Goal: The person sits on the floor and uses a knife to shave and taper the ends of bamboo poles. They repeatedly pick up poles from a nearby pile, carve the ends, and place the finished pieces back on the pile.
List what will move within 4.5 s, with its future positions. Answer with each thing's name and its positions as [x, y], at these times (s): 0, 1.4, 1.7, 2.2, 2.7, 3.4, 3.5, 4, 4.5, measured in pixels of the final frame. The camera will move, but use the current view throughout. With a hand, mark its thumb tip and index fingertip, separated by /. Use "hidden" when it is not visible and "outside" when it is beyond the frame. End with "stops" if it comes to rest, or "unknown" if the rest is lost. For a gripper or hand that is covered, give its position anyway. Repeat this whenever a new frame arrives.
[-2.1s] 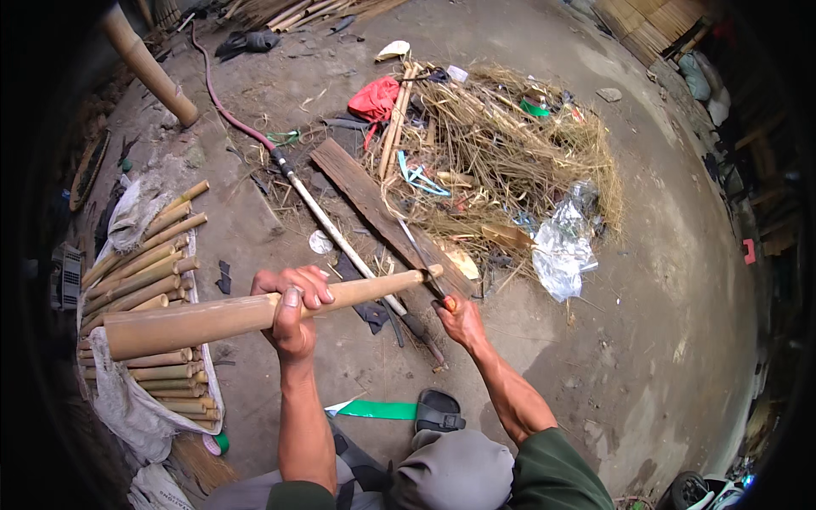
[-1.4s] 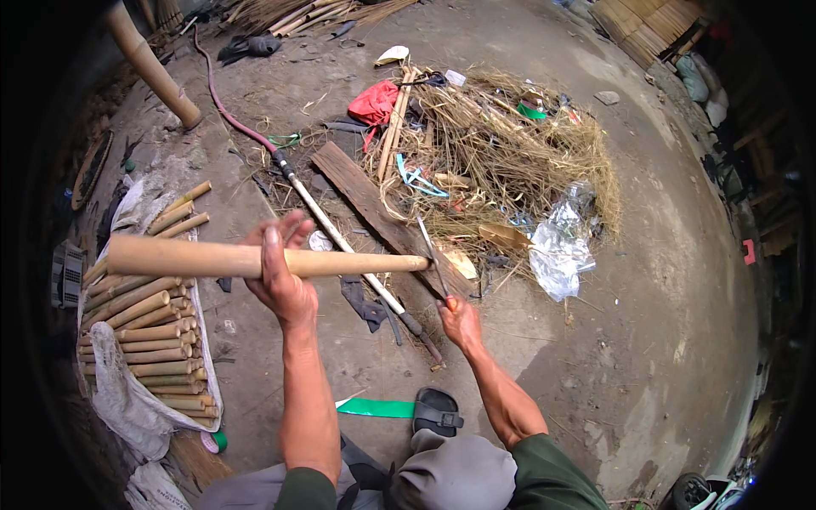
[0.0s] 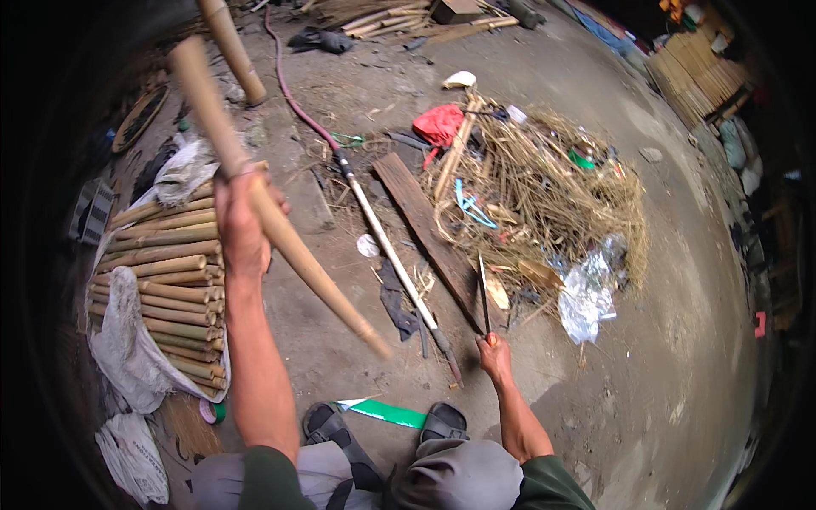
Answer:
long knife with orange handle: [485, 300] [420, 324] [477, 300] [513, 237] [452, 220] [368, 274] [398, 245] [332, 269] [393, 261]
tan bamboo pole: [270, 217] [347, 336] [348, 338] [472, 255] [405, 235] [369, 277] [370, 277] [368, 284] [354, 294]
left hand: [257, 170]/[265, 172] [326, 367]/[313, 350] [327, 364]/[313, 351] [432, 354]/[421, 320] [362, 50]/[386, 58] [292, 328]/[271, 266] [287, 339]/[272, 278] [297, 347]/[280, 287] [299, 354]/[285, 290]
right hand: [478, 338]/[486, 346] [449, 366]/[455, 359] [465, 345]/[472, 349] [460, 286]/[463, 284] [442, 312]/[455, 285] [404, 334]/[410, 313] [418, 324]/[423, 309] [388, 346]/[394, 329] [418, 326]/[427, 321]

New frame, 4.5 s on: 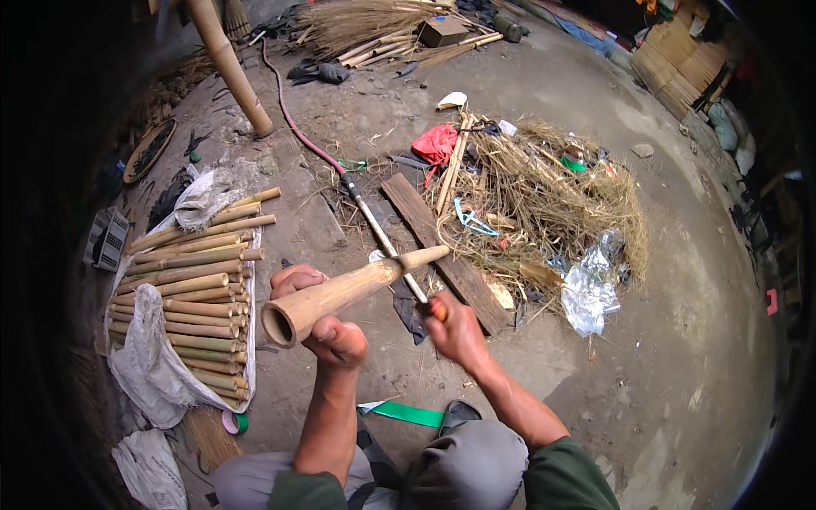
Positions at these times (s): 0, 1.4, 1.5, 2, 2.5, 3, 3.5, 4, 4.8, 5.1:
long knife with orange handle: [402, 265] [384, 268] [375, 265] [345, 281] [344, 284] [441, 258] [466, 275] [453, 283] [412, 320] [423, 321]
tan bamboo pole: [370, 278] [382, 284] [374, 281] [367, 284] [383, 271] [363, 265] [271, 221] [229, 402] [213, 440] [168, 443]
left hand: [327, 325]/[313, 281] [334, 314]/[308, 298] [328, 306]/[304, 294] [341, 304]/[311, 290] [344, 315]/[316, 271] [289, 295]/[281, 259] [280, 215]/[277, 204] [274, 390]/[266, 362] [258, 448]/[259, 443] [193, 457]/[175, 446]
right hand: [428, 322]/[436, 317] [407, 334]/[412, 321] [408, 334]/[412, 319] [406, 344]/[409, 329] [415, 334]/[422, 328] [451, 297]/[456, 300] [476, 308]/[485, 306] [466, 314]/[471, 313] [432, 357]/[434, 348] [444, 358]/[448, 356]

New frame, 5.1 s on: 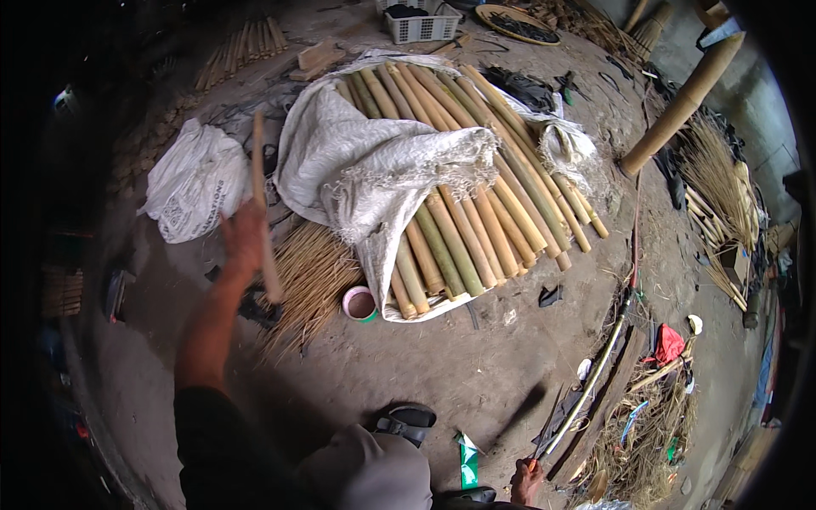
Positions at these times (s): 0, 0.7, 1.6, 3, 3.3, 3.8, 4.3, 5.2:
long knife with orange handle: [547, 430] [542, 445] [547, 443] [563, 475] [577, 482] [595, 431] [575, 429] [617, 443]
tan bamboo pole: [261, 210] [267, 152] [267, 152] hidden hidden hidden hidden hidden
pale yellow-green bamboo pole: [446, 194] [446, 194] [446, 194] [702, 358] [713, 461] [636, 473] [625, 463] [700, 496]
large white woven sack: [370, 172] [306, 212] [324, 212] stops
left hand: [265, 249]/[264, 220] [268, 270]/[263, 252] [429, 185]/[409, 187] [700, 271]/[702, 254] [710, 402]/[716, 394] [643, 431]/[645, 423] [627, 438]/[632, 431] [696, 461]/[699, 453]
right hand: [524, 462]/[524, 462] [518, 474]/[516, 477] [520, 472]/[518, 474] [528, 490]/[523, 492] [537, 500]/[537, 499] [559, 476]/[571, 471] [554, 466]/[558, 465] [583, 470]/[585, 472]

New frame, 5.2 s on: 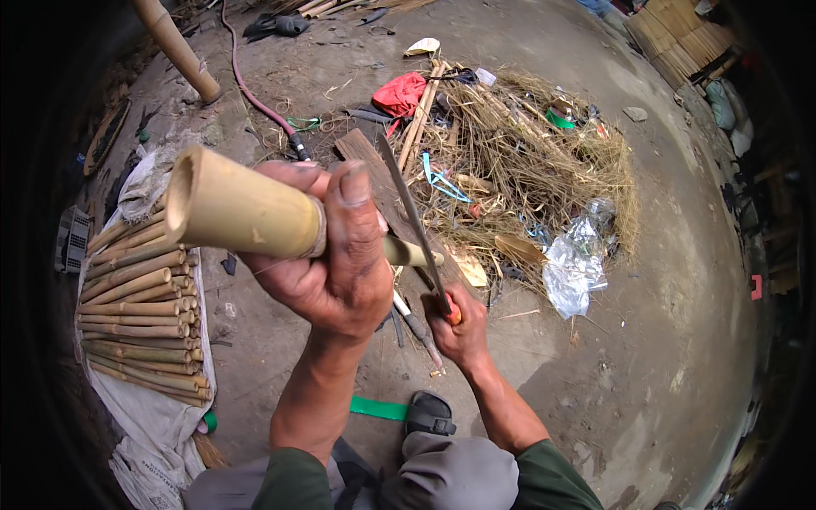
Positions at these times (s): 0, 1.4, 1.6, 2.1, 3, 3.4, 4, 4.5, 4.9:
long knife with orange handle: [421, 236] [435, 245] [416, 251] [434, 241] [458, 280] [485, 250] [365, 290] [390, 278] [413, 265]
pale yellow-green bamboo pole: [357, 240] [355, 237] [339, 253] [345, 251] [286, 300] [237, 328] [290, 341] [290, 323] [284, 322]
left hand: [345, 180]/[302, 184] [339, 164]/[286, 159] [310, 194]/[265, 197] [324, 192]/[274, 193] [196, 292]/[191, 282] [107, 360]/[128, 354] [188, 373]/[210, 355] [184, 340]/[209, 342] [180, 328]/[205, 335]
right hand: [428, 300]/[437, 296] [430, 301]/[441, 310] [423, 317]/[434, 316] [429, 311]/[443, 313] [461, 325]/[469, 320] [475, 293]/[484, 293] [396, 330]/[404, 317] [405, 325]/[412, 319] [408, 324]/[417, 323]

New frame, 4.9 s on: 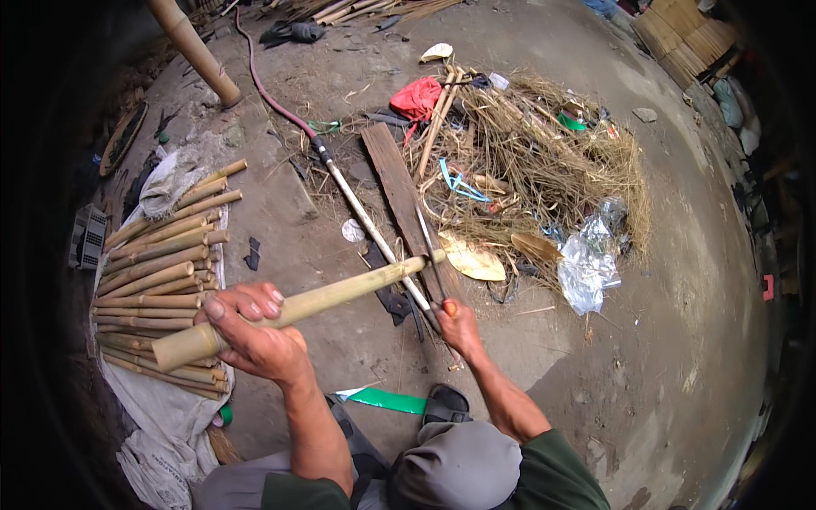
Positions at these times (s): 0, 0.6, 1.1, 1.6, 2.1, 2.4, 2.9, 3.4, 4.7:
long knife with orange handle: [433, 260] [386, 288] [449, 269] [450, 271] [459, 270] [460, 266] [457, 270] [458, 265] [461, 278]
pale yellow-green bamboo pole: [316, 301] [319, 302] [186, 285] [224, 173] [178, 422] [205, 448] [229, 497] [233, 483] [197, 490]
mottled green bamboo pole: hidden hidden hidden hidden [157, 339] [157, 339] [157, 339] [157, 339] [146, 298]
left hand: [212, 305]/[236, 313] [207, 339]/[223, 318] [213, 272]/[232, 271] [317, 188]/[315, 190] [204, 405]/[212, 404] [233, 440]/[229, 444] [235, 489]/[234, 495] [241, 466]/[233, 478] [206, 340]/[204, 333]
right hand: [428, 317]/[436, 317] [412, 324]/[422, 318] [447, 309]/[457, 314] [458, 312]/[467, 313] [461, 305]/[469, 314] [463, 304]/[470, 310] [461, 303]/[471, 309] [464, 304]/[473, 308] [469, 309]/[473, 316]

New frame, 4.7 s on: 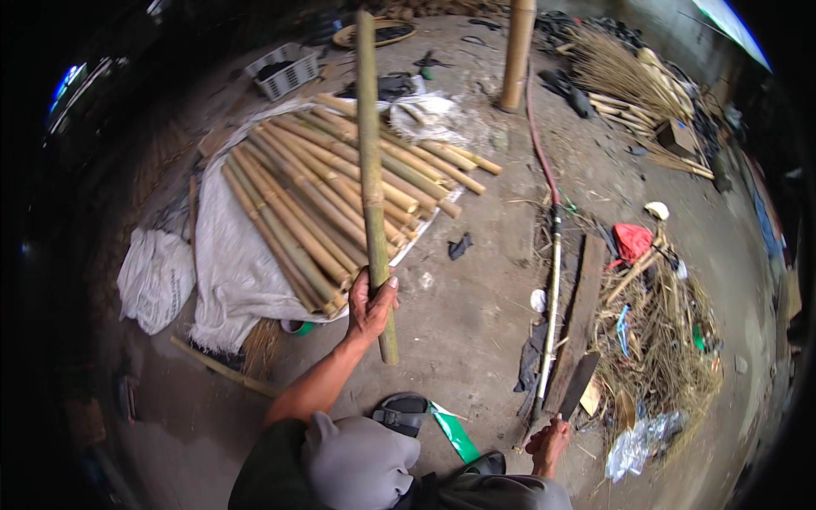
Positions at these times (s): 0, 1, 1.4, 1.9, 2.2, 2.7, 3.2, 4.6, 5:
long knife with orange handle: [573, 393] [588, 391] [575, 368] [543, 350] [553, 342] [575, 347] [538, 351] [617, 340] [617, 346]
mottled green bamboo pole: [372, 191] [575, 312] [575, 340] [568, 357] [573, 362] [584, 365] [581, 361] [669, 340] [671, 335]
left hand: [394, 280]/[391, 270] [584, 284]/[573, 266] [568, 314]/[560, 288] [549, 336]/[541, 343] [558, 351]/[546, 351] [571, 364]/[568, 345] [575, 346]/[562, 343] [671, 323]/[668, 312] [676, 312]/[667, 308]
right hand: [560, 416]/[555, 423] [557, 431]/[559, 432] [548, 415]/[555, 414] [540, 398]/[549, 391] [542, 395]/[550, 389] [546, 396]/[554, 392] [541, 402]/[549, 398] [586, 385]/[587, 392] [583, 389]/[586, 392]

